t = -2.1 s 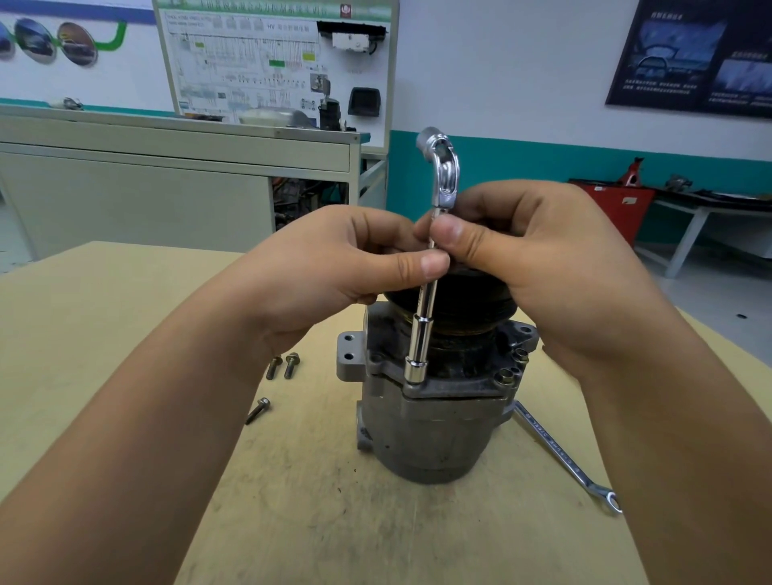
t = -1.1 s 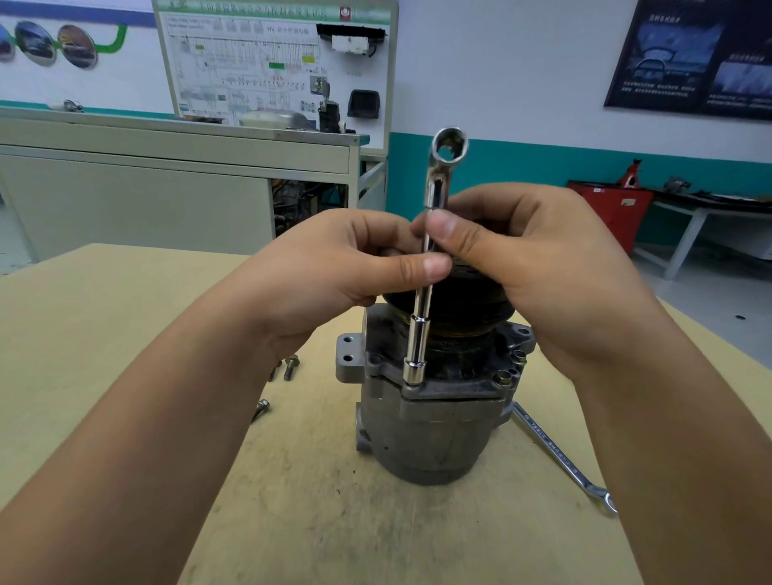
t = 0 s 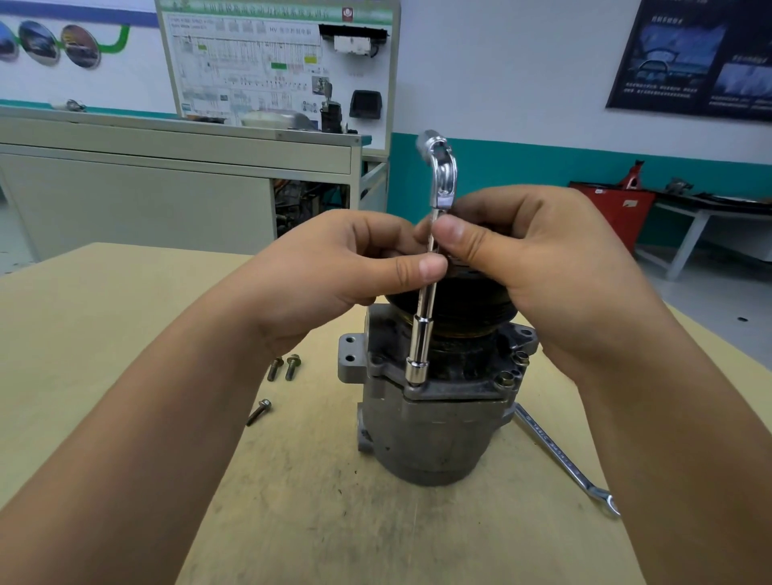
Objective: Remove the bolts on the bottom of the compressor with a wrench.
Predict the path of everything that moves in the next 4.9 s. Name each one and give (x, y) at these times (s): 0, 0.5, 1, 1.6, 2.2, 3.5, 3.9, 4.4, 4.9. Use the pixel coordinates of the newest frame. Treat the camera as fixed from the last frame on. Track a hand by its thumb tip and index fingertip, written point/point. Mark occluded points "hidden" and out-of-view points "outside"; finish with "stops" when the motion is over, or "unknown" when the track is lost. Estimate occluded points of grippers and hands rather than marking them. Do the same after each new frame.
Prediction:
left hand: (440, 275)/(443, 283) (488, 288)/(436, 261) (446, 285)/(464, 263) (446, 289)/(429, 270) (438, 271)/(460, 263) (452, 286)/(432, 275) (445, 271)/(449, 273) (475, 285)/(431, 264) (443, 274)/(458, 272)
right hand: (423, 221)/(408, 226) (407, 232)/(415, 229) (413, 218)/(420, 219) (404, 226)/(418, 225) (420, 219)/(409, 224) (410, 226)/(415, 229) (421, 222)/(404, 228) (413, 228)/(411, 226) (427, 219)/(408, 236)

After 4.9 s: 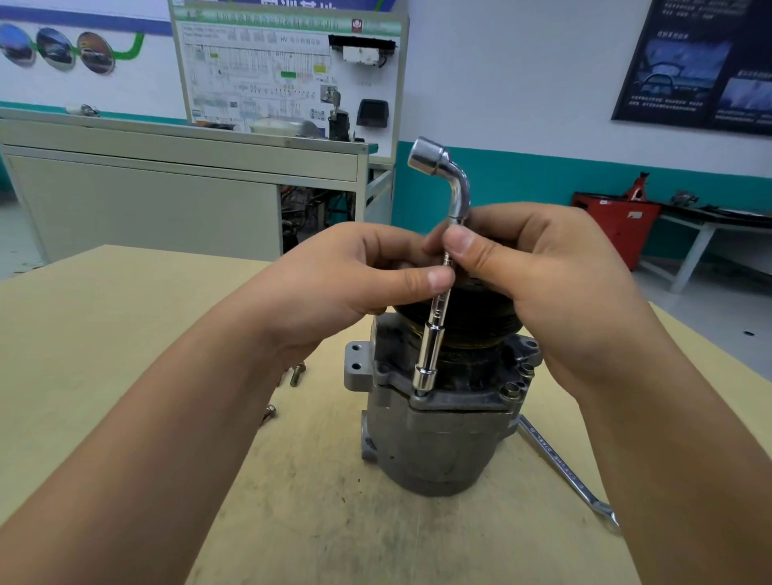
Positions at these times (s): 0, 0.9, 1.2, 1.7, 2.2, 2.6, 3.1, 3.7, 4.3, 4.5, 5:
left hand: (452, 286)/(466, 284) (464, 294)/(474, 290) (478, 301)/(439, 293) (476, 299)/(455, 289) (470, 302)/(472, 287) (484, 308)/(433, 279) (454, 294)/(443, 279) (454, 292)/(460, 288) (474, 300)/(464, 291) (473, 302)/(451, 295) (466, 296)/(450, 294)
right hand: (437, 231)/(418, 249) (434, 227)/(427, 246) (430, 227)/(419, 247) (445, 224)/(422, 255) (435, 232)/(416, 256) (418, 239)/(421, 243) (426, 236)/(409, 245) (429, 231)/(408, 246) (434, 226)/(413, 244) (426, 227)/(412, 246) (427, 231)/(406, 246)

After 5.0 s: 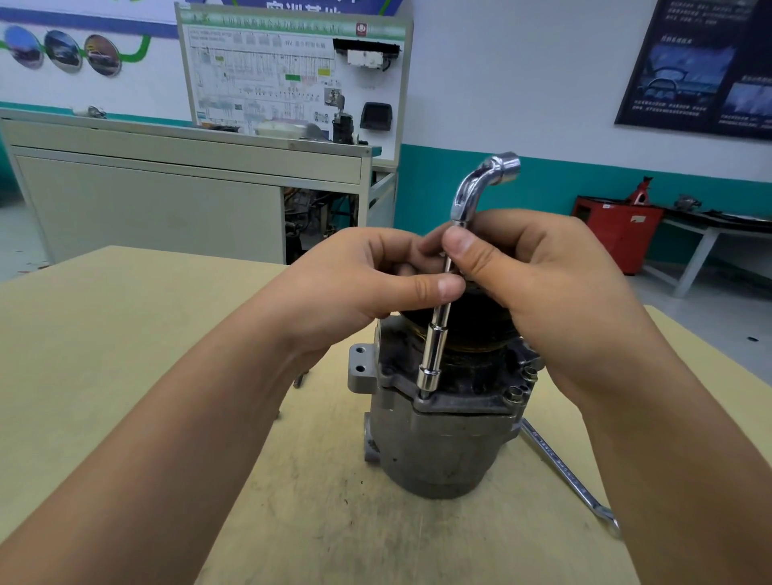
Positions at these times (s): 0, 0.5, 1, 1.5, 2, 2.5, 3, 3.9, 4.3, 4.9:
L-shaped chrome socket wrench: (446, 271) (454, 269) (515, 250) (527, 257) (505, 254) (506, 255) (651, 306) (706, 470) (651, 474) (626, 493)
grey compressor with black pulley: (444, 393) (444, 393) (444, 393) (444, 393) (444, 393) (444, 393) (444, 393) (456, 391) (495, 401) (474, 407)
silver flange bolt: (425, 396) (426, 395) (398, 372) (374, 353) (283, 416) (276, 420) stops
left hand: (471, 300)/(456, 298) (465, 305)/(450, 291) (450, 396)/(443, 383) (395, 337)/(399, 320) (301, 400)/(282, 397) (307, 398)/(280, 391) (362, 410)/(375, 328) (361, 325)/(372, 309) (485, 443)/(393, 327) (471, 461)/(373, 323)
right hand: (433, 236)/(412, 250) (443, 228)/(429, 242) (483, 201)/(467, 226) (483, 203)/(467, 227) (470, 206)/(455, 229) (470, 207)/(455, 231) (589, 258)/(567, 288) (598, 397)/(573, 399) (582, 420)/(579, 439) (555, 410)/(559, 394)

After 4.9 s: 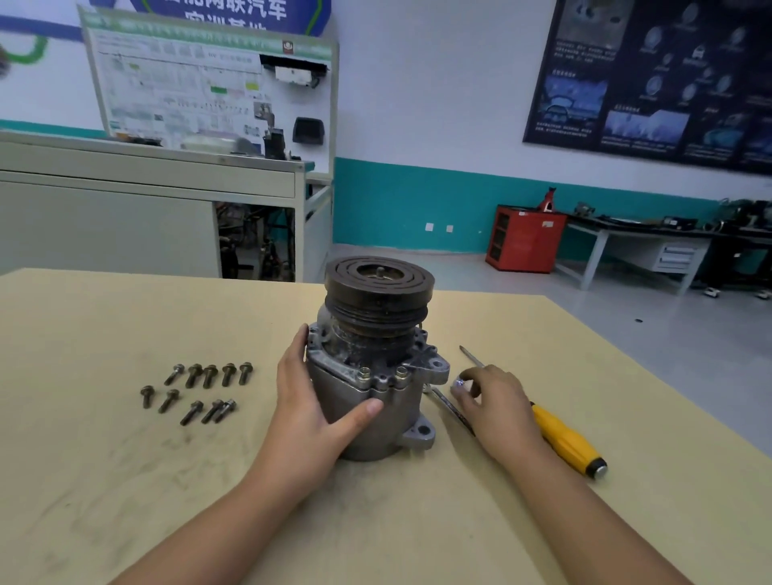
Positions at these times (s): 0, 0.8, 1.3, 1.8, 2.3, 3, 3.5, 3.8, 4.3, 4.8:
L-shaped chrome socket wrench: (482, 414) (473, 399) stops
double-ended ring wrench: (454, 410) (522, 336) (503, 334) (487, 393) (484, 363) (468, 400) (487, 363) (501, 363) (464, 403) (434, 406)
grey compressor with black pulley: (373, 362) (375, 354) (379, 346) stops
brass-coloured flange bolt: (364, 374) (364, 374) (364, 374) (406, 356) stops
left hand: (378, 406)/(305, 318) (415, 394)/(343, 333) (403, 385)/(354, 339) (406, 386)/(354, 337) (403, 377)/(331, 313) (401, 378)/(333, 314) (398, 378)/(331, 316) (400, 379)/(332, 315) (402, 376)/(330, 314) (403, 373)/(332, 313)
right hand: (455, 376)/(460, 366) (490, 336)/(486, 318) (447, 323)/(458, 336) (429, 344)/(443, 377) (452, 332)/(447, 356) (419, 344)/(417, 372) (448, 327)/(433, 351) (482, 316)/(447, 339) (417, 344)/(415, 371) (407, 348)/(418, 379)

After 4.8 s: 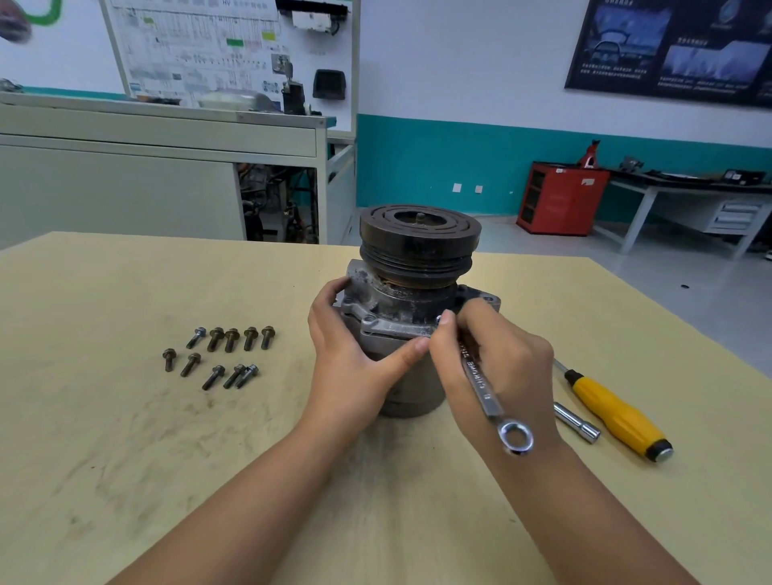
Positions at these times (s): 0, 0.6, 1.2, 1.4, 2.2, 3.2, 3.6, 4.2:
double-ended ring wrench: (478, 379) (554, 329) (545, 330) (533, 321) (534, 318) (532, 324) (523, 375) (549, 332)
right hand: (444, 312)/(456, 347) (507, 273)/(477, 307) (472, 294)/(467, 318) (494, 279)/(467, 307) (480, 283)/(462, 307) (483, 290)/(462, 310) (453, 302)/(457, 335) (511, 282)/(469, 305)

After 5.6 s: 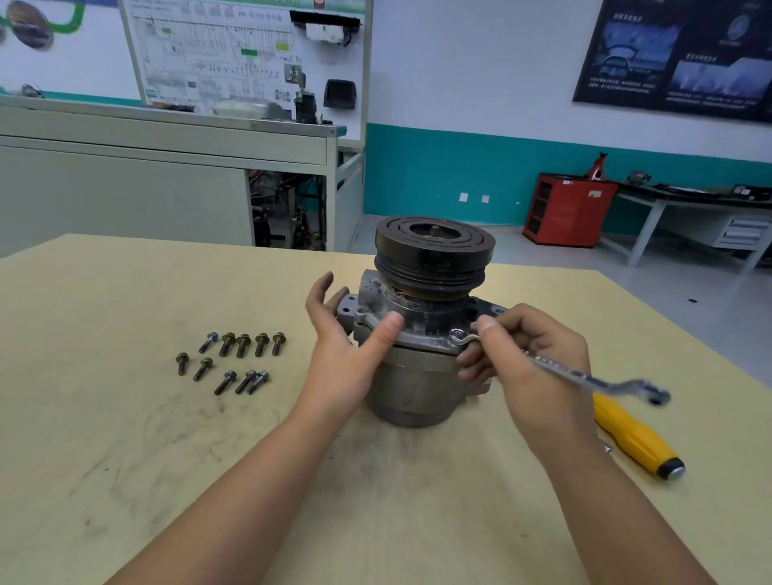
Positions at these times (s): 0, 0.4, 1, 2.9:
double-ended ring wrench: (558, 368) (573, 334) (479, 369) (412, 382)
left hand: (410, 308)/(340, 267) (420, 348)/(354, 268) (422, 346)/(360, 279) (416, 339)/(361, 283)
right hand: (475, 316)/(472, 342) (509, 302)/(507, 304) (462, 353)/(471, 346) (370, 389)/(374, 360)

